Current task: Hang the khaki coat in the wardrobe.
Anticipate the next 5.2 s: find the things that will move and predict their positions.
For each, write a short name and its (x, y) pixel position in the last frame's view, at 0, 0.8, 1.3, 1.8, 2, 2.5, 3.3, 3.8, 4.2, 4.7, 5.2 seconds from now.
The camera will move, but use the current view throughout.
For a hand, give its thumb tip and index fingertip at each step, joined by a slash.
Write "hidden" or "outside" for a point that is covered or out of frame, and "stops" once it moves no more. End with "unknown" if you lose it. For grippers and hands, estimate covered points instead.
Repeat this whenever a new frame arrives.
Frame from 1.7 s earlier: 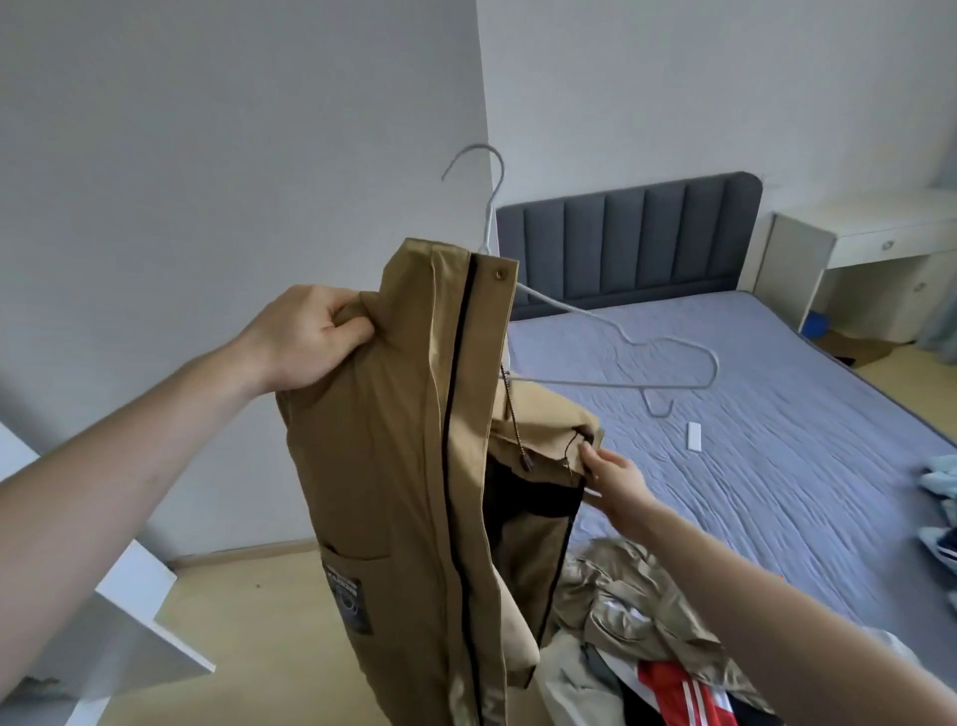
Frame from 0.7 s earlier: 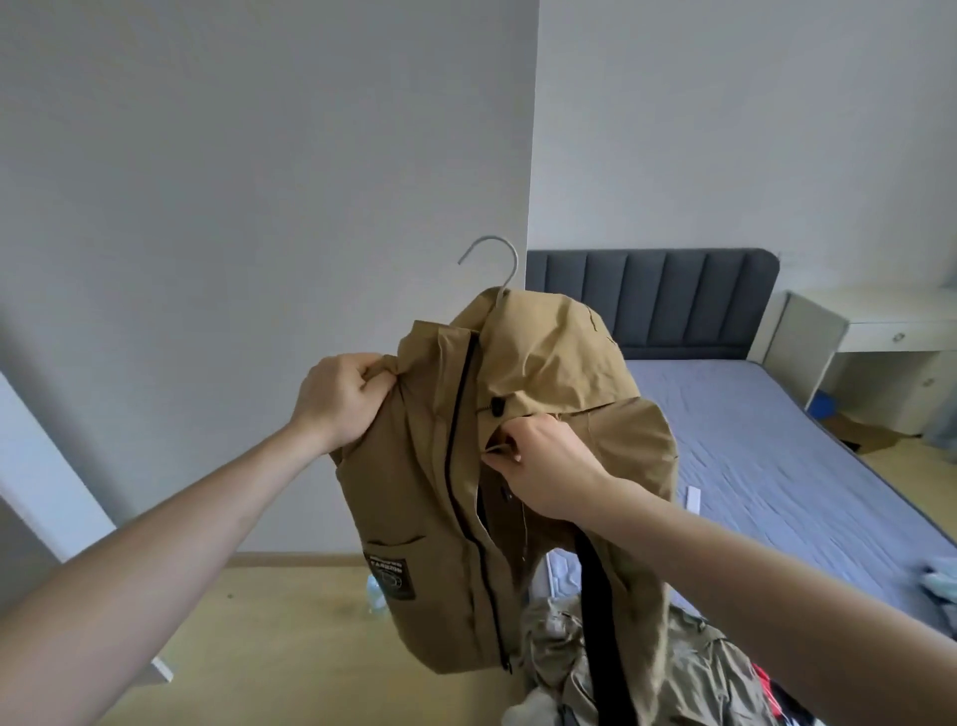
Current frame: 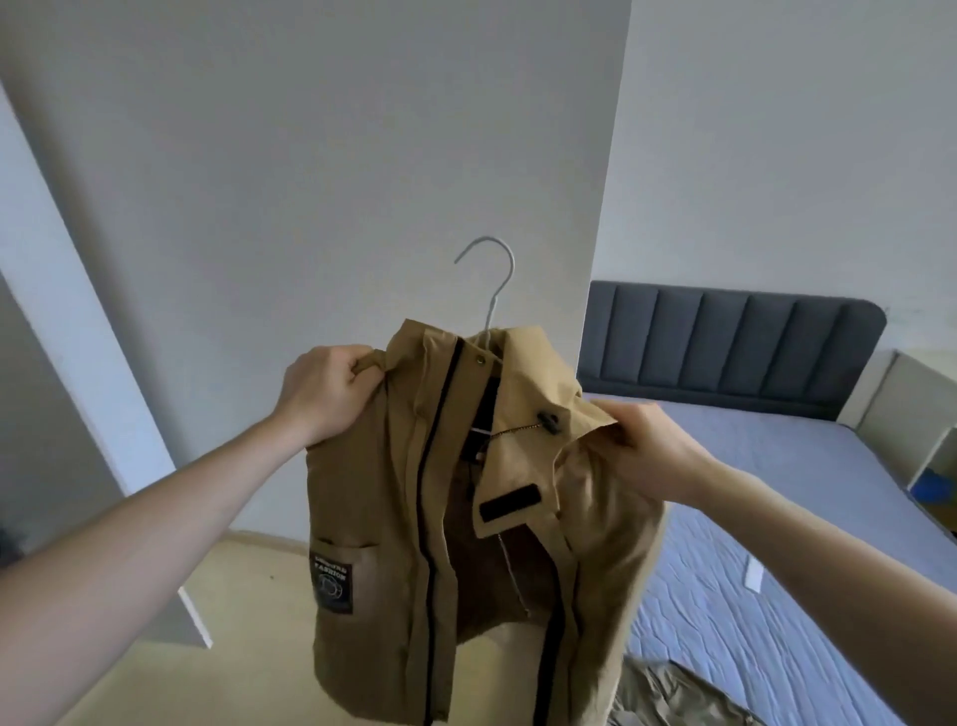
khaki hooded coat: (456, 524) (371, 521) (147, 542) outside outside outside outside outside outside outside outside
white wire hanger: (487, 337) (365, 348) (112, 383) outside outside outside outside outside outside outside outside
left hand: (376, 361)/(369, 389) (268, 418)/(264, 421) outside outside outside outside outside outside outside outside outside
right hand: (593, 429)/(583, 442) (431, 438)/(407, 445) (200, 462)/(176, 472) outside outside outside outside outside outside outside outside

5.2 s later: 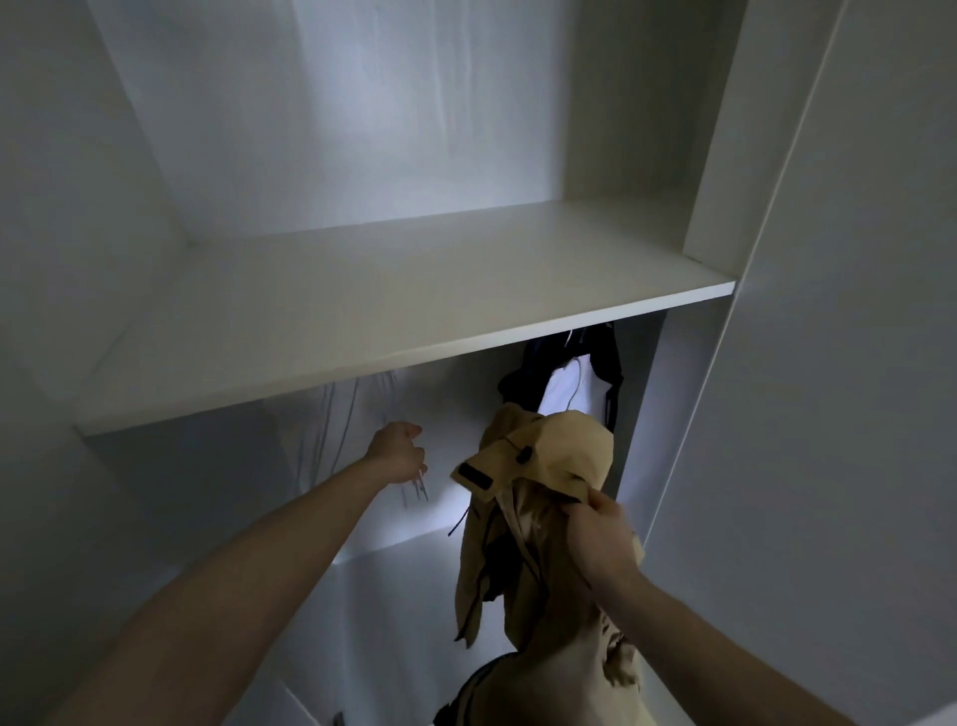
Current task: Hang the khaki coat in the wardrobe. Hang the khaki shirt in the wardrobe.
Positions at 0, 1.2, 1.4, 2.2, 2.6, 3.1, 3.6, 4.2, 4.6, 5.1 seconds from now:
khaki hooded coat: (546, 561) (500, 578) (502, 554) (535, 494) (524, 499) (519, 509) (508, 508) stops
white wire hanger: (570, 404) (499, 408) (493, 367) hidden hidden hidden hidden hidden hidden hidden
white wire hanger: (401, 419) (376, 434) (383, 433) (407, 430) (416, 430) (433, 431) (439, 449) (468, 508) (533, 652) outside
left hand: (419, 456)/(411, 431) (388, 466)/(387, 439) (391, 460)/(389, 438) (415, 449)/(415, 429) (432, 439)/(428, 420) (449, 432)/(449, 412) (451, 445)/(451, 425) (461, 542)/(472, 548) (532, 636)/(512, 653) outside
right hand: (579, 511)/(560, 512) (505, 499)/(491, 487) (496, 453)/(485, 446) (523, 374)/(515, 374) (518, 387)/(515, 390) (499, 404)/(512, 406) (507, 435)/(519, 424) (575, 579)/(580, 557) outside outside

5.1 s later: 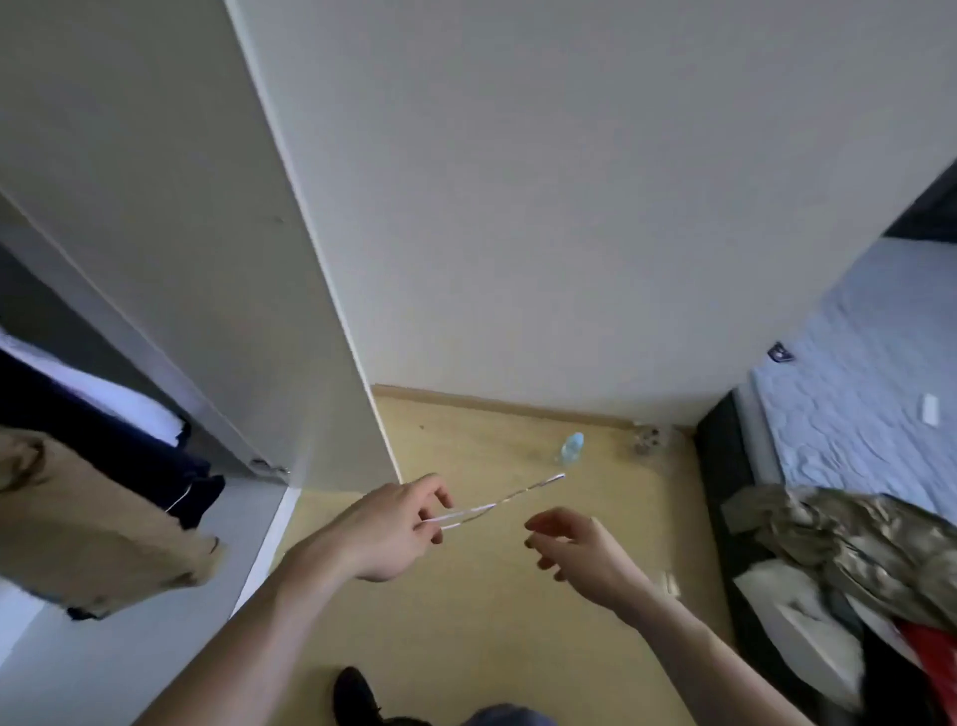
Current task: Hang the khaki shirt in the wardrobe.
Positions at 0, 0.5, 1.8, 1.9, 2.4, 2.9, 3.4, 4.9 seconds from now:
white wire hanger: (471, 512) (888, 585) outside outside outside outside outside outside
khaki shirt: (852, 539) (852, 539) (852, 539) (852, 539) (868, 574) outside outside (922, 532)
left hand: (436, 516)/(451, 510) (874, 570)/(879, 569) outside outside outside outside outside outside
right hand: (535, 540)/(528, 534) (927, 580)/(890, 583) outside outside outside outside outside outside

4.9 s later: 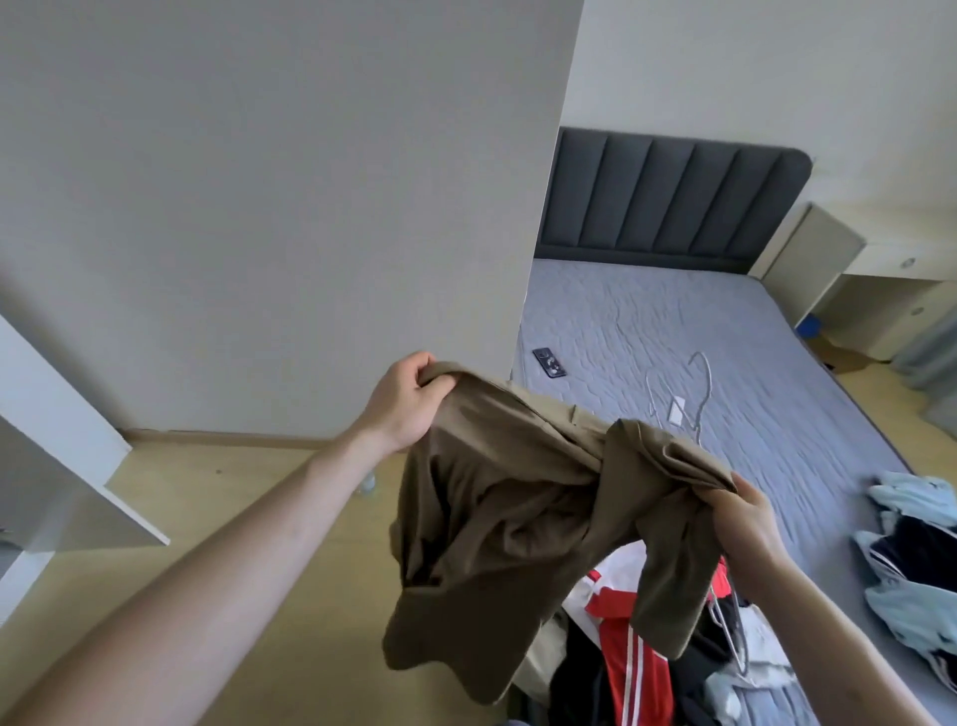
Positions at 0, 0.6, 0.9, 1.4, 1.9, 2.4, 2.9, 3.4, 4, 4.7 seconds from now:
white wire hanger: (691, 464) (638, 491) (539, 474) (594, 420) (623, 407) (599, 394) (625, 399) (669, 417) (576, 419) (503, 389)
khaki shirt: (531, 509) (448, 463) (449, 508) (523, 501) (555, 503) (537, 560) (546, 535) (518, 505) (457, 492) (439, 526)
left hand: (452, 378)/(434, 392) (467, 278)/(461, 295) (498, 281)/(500, 294) (467, 268)/(448, 281) (488, 355)/(509, 306) (505, 568)/(530, 539) (451, 461)/(468, 467) (444, 387)/(447, 392) (458, 327)/(519, 329) (366, 417)/(346, 414)
right hand: (697, 491)/(683, 470) (588, 508)/(605, 476) (455, 503)/(512, 467) (572, 436)/(575, 436) (614, 399)/(588, 405) (604, 385)/(581, 388) (633, 392)/(613, 402) (682, 416)/(666, 432) (520, 431)/(533, 388) (479, 383)/(476, 391)

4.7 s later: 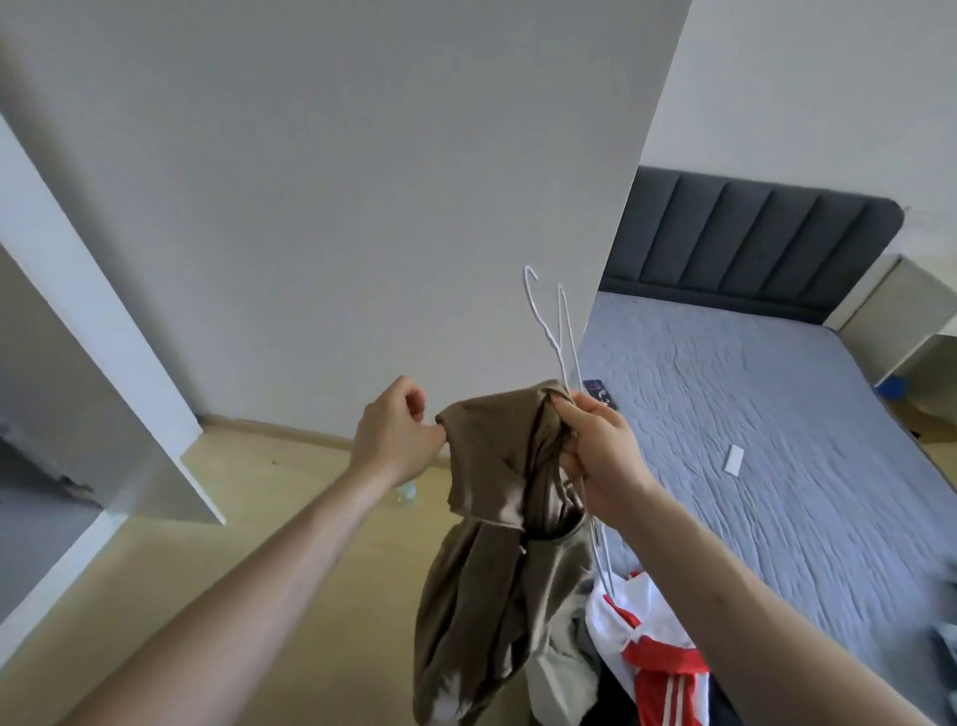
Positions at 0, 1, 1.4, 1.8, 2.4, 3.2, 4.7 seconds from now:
white wire hanger: (577, 412) (621, 390) (595, 374) (647, 446) (615, 458) (606, 457) (526, 354)
khaki shirt: (493, 539) (534, 545) (551, 568) (512, 545) (425, 486) (533, 482) (463, 433)
left hand: (440, 424)/(424, 419) (468, 549)/(480, 565) (549, 497)/(554, 474) (479, 366)/(484, 383) (489, 346)/(479, 361) (563, 356)/(557, 361) (455, 284)/(460, 285)
right hand: (553, 403)/(551, 411) (614, 404)/(610, 410) (603, 399)/(601, 408) (673, 428)/(655, 438) (667, 456)/(651, 482) (652, 438)/(631, 465) (779, 356)/(767, 379)

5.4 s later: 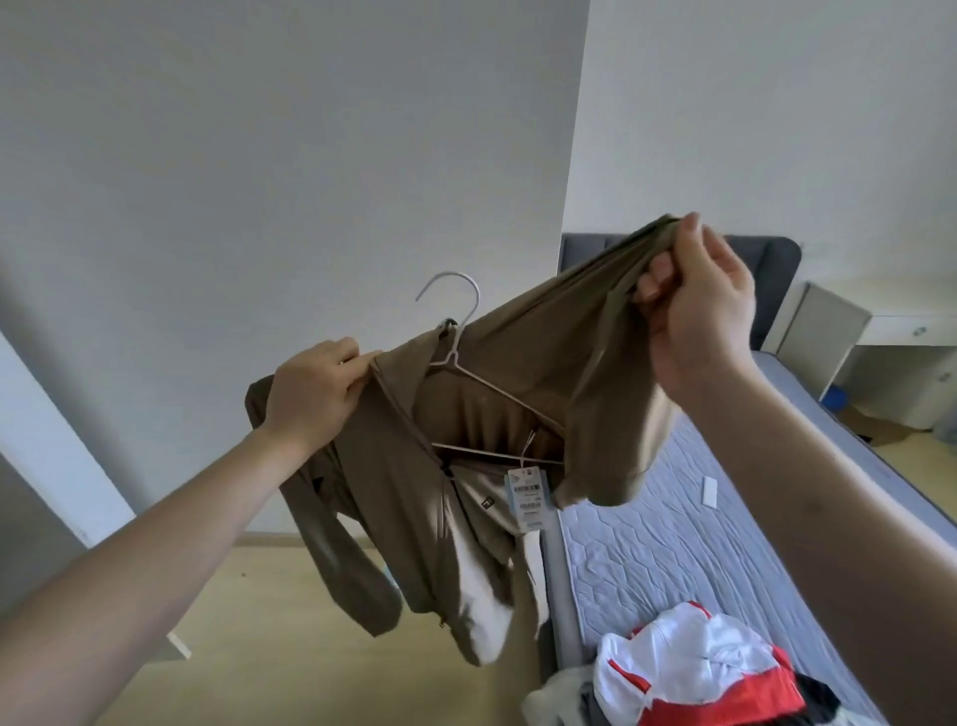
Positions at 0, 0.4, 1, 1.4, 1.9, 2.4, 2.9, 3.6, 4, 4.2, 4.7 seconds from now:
white wire hanger: (449, 404) (499, 355) (480, 289) (486, 335) (292, 400) outside outside outside outside outside outside
khaki shirt: (449, 472) (426, 517) (480, 460) (497, 496) (340, 537) outside outside outside outside outside outside
left hand: (362, 364)/(370, 361) (410, 364)/(419, 356) (392, 329)/(413, 317) (395, 362)/(421, 349) (201, 445)/(215, 435) outside outside outside outside outside outside
right hand: (685, 220)/(676, 254) (498, 417)/(505, 459) (630, 387)/(645, 349) (568, 395)/(584, 427) (387, 463)/(404, 489) (70, 492)/(142, 505) outside outside outside outside outside

